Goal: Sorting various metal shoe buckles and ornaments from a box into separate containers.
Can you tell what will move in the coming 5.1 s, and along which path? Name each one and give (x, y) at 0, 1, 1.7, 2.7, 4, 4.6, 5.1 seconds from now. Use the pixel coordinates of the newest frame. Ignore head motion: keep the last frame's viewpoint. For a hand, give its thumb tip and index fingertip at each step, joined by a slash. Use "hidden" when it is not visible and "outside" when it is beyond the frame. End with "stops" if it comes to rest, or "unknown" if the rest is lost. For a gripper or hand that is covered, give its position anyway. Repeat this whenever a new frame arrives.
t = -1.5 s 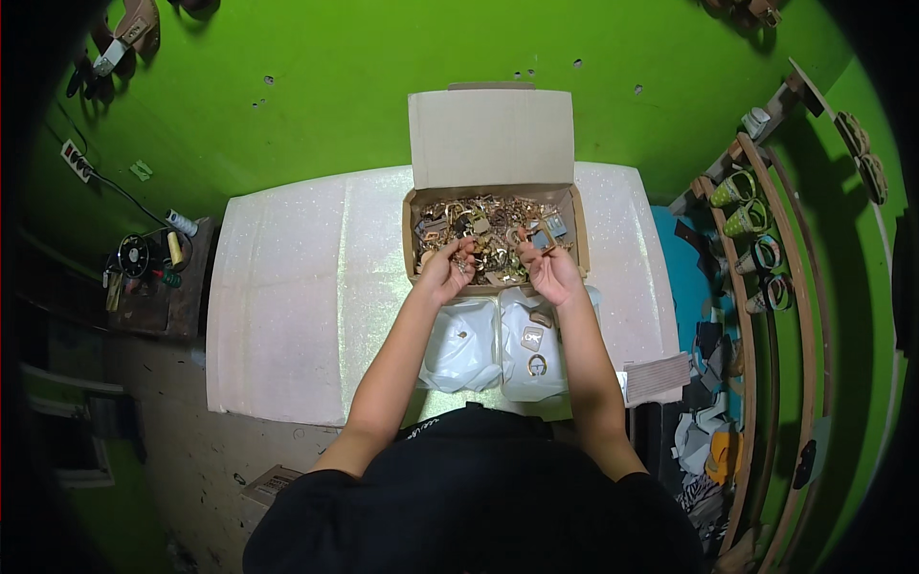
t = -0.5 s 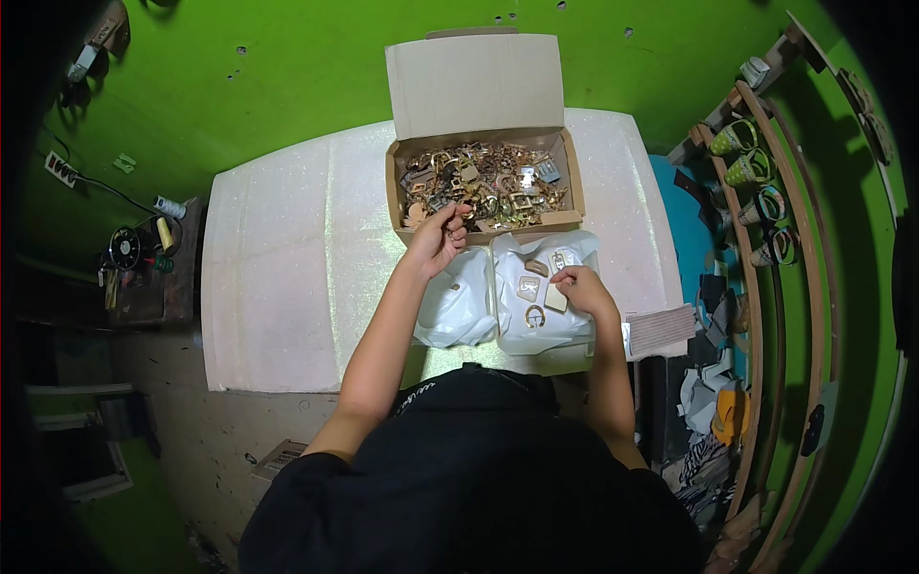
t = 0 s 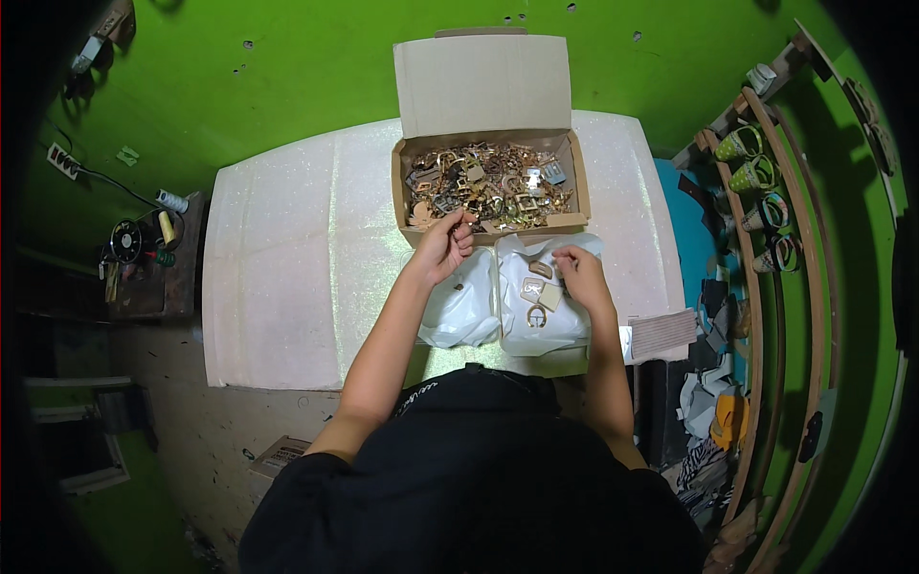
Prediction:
handful of small metal studs: (465, 230) (460, 243) (435, 248) (427, 278) (430, 273) (421, 269) (421, 271)
left hand: (460, 209)/(470, 221) (462, 218)/(481, 226) (432, 229)/(445, 227) (420, 258)/(440, 250) (423, 259)/(449, 237) (412, 259)/(437, 235) (411, 255)/(437, 236)
right hand: (562, 259)/(558, 256) (502, 210)/(496, 200) (547, 257)/(538, 253) (474, 282)/(465, 277) (469, 264)/(471, 264) (468, 277)/(461, 265) (462, 286)/(464, 272)

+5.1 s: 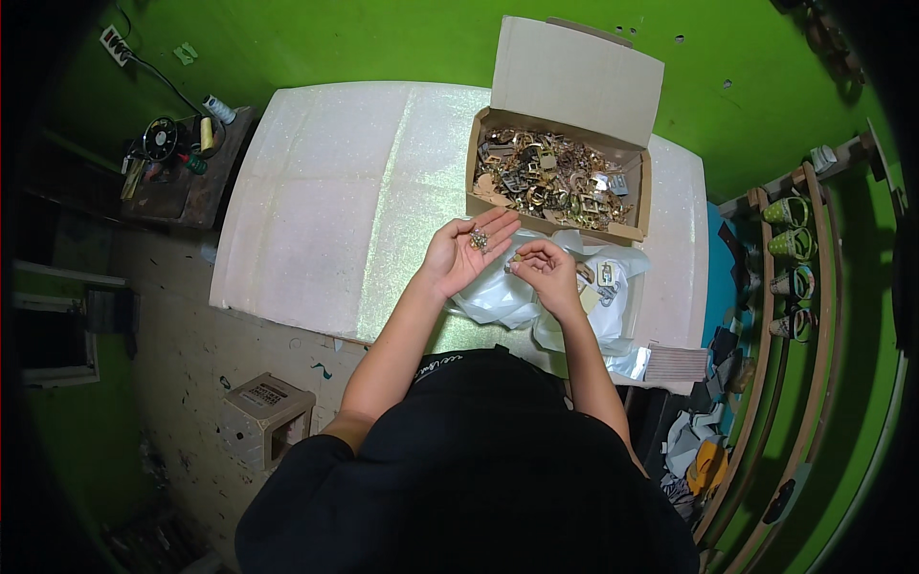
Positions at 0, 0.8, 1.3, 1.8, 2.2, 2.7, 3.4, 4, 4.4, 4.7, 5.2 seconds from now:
handful of small metal studs: (478, 240) (483, 242) (486, 243) (495, 244) (492, 246) (477, 241) (476, 240) (501, 246) (495, 248) (488, 247) (479, 243)
small metal stud: hidden hidden hidden hidden (535, 240) (518, 261) hidden hidden hidden hidden hidden
right hand: (513, 265)/(518, 253) (524, 253)/(517, 256) (507, 258)/(509, 247) (501, 257)/(500, 247) (542, 236)/(534, 228) (524, 253)/(522, 259) (537, 255)/(534, 246) (518, 259)/(517, 251) (532, 247)/(528, 242) (532, 250)/(526, 246) (520, 253)/(518, 248)

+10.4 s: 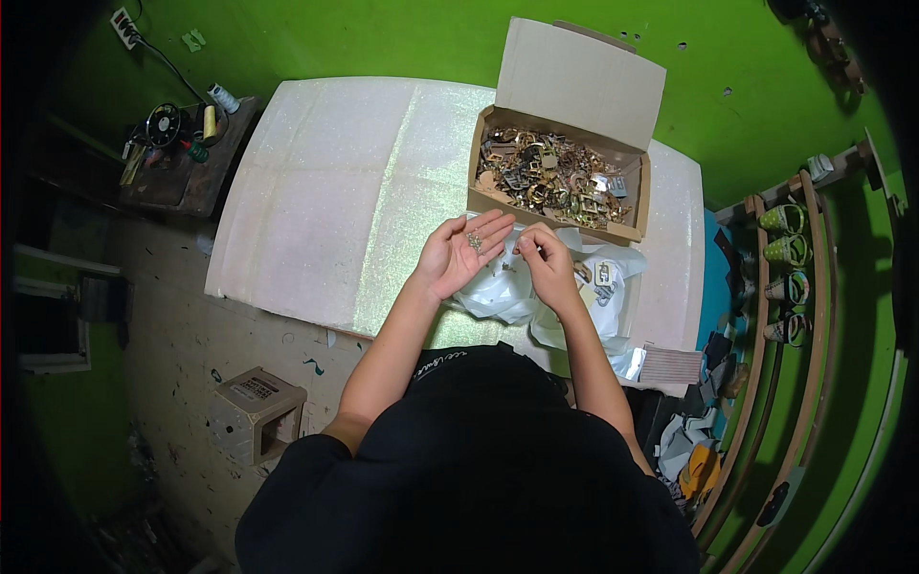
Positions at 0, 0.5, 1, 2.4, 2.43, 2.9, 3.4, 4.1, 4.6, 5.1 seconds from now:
small metal stud: hidden hidden hidden (518, 237) (518, 238) (509, 254) (506, 256) hidden hidden hidden
small metal stud: hidden hidden hidden hidden hidden hidden hidden hidden (490, 248) (515, 259)
right hand: (521, 241)/(519, 249) (513, 244)/(513, 239) (500, 251)/(502, 244) (519, 242)/(518, 233) (519, 242)/(519, 234) (512, 259)/(514, 251) (513, 261)/(513, 252) (514, 261)/(511, 251) (503, 255)/(503, 247) (516, 255)/(510, 257)

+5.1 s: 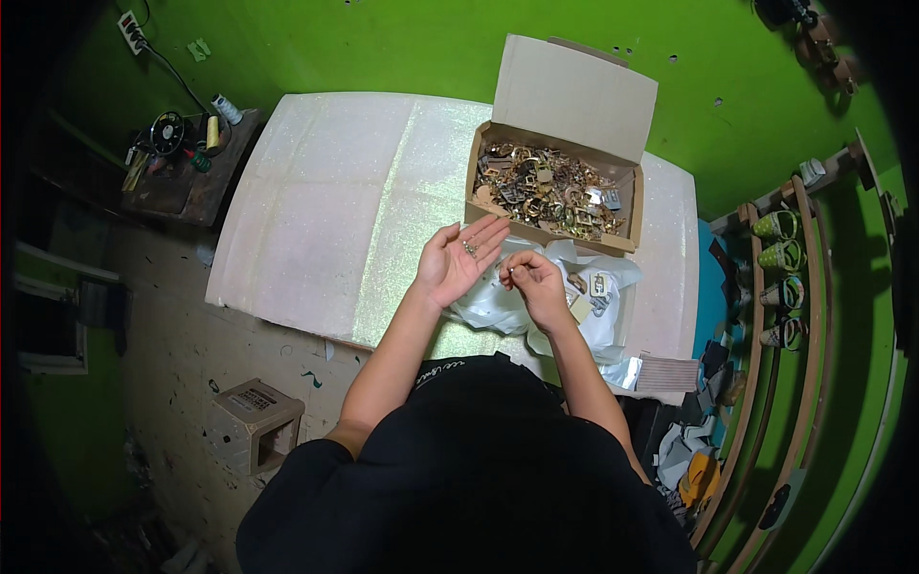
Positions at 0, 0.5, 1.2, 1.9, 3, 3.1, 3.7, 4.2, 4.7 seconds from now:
handful of small metal studs: (470, 248) (474, 251) (489, 256) (492, 257) (470, 255) (468, 254) (473, 256) (481, 260) (474, 255)
left hand: (461, 225)/(495, 217) (466, 226)/(500, 220) (484, 234)/(516, 232) (482, 233)/(517, 232) unknown
right hand: (512, 266)/(507, 268) (502, 274)/(501, 264) (505, 258)/(508, 252) (504, 259)/(506, 251) (517, 260)/(516, 254) (516, 261)/(515, 254) (516, 263)/(516, 254) (491, 268)/(493, 257) (524, 254)/(511, 245)

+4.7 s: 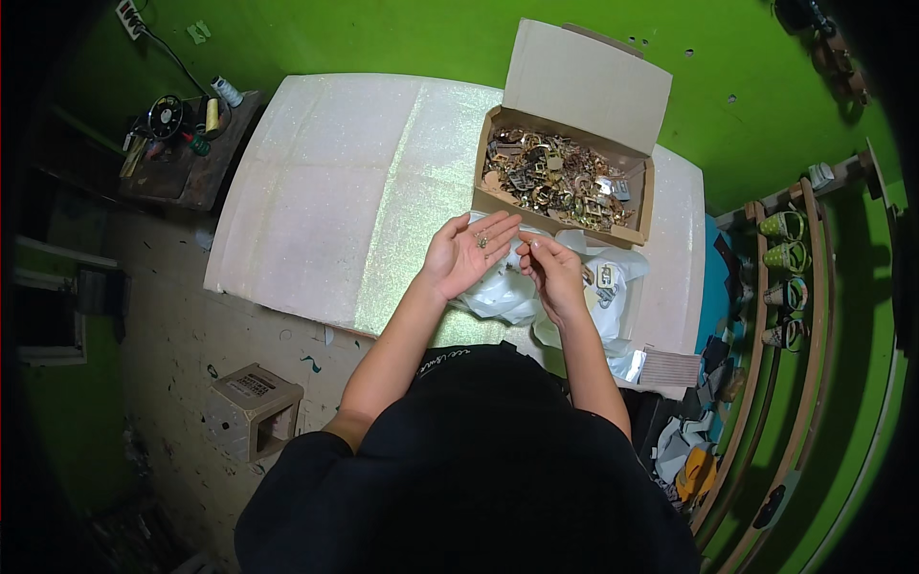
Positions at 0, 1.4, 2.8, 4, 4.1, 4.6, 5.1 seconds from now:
small metal stud: (530, 243) (526, 242) (513, 250) (516, 253) (517, 253) hidden hidden
right hand: (535, 243)/(521, 234) (533, 241)/(523, 239) (523, 253)/(518, 241) (521, 254)/(514, 248) (522, 253)/(514, 247) (520, 261)/(520, 248) (512, 250)/(514, 244)

